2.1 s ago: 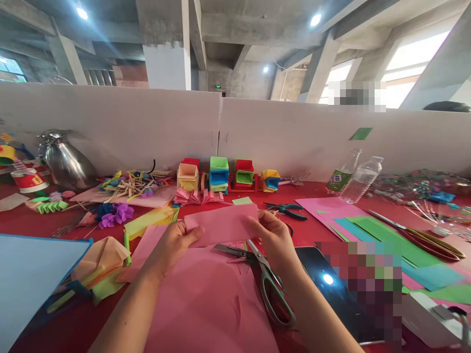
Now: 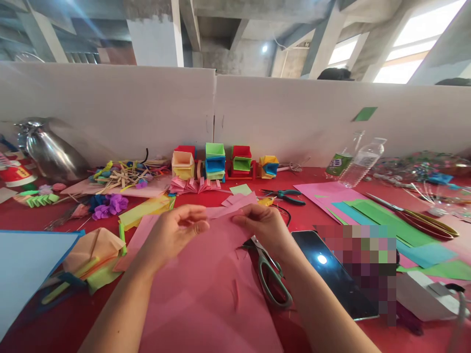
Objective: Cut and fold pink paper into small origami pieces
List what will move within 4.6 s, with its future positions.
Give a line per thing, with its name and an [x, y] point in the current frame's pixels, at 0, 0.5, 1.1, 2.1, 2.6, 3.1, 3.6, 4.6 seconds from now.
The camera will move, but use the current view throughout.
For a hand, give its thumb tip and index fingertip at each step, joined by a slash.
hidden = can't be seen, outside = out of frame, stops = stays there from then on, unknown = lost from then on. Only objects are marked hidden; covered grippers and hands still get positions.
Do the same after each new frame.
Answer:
small pink paper rectangle: [219, 216] [220, 237] [223, 229] [219, 223] [219, 223] [227, 215] [216, 225] [202, 229]
left hand: [208, 225]/[204, 216] [215, 222]/[198, 236] [216, 217]/[203, 236] [210, 214]/[208, 225] [210, 215]/[206, 232] [217, 224]/[211, 238] [217, 223]/[214, 225] [207, 212]/[205, 212]
right hand: [233, 216]/[235, 219] [234, 212]/[236, 214] [230, 216]/[233, 218] [224, 218]/[231, 228] [224, 217]/[233, 231] [232, 213]/[236, 222] [222, 226]/[232, 237] [213, 233]/[227, 251]

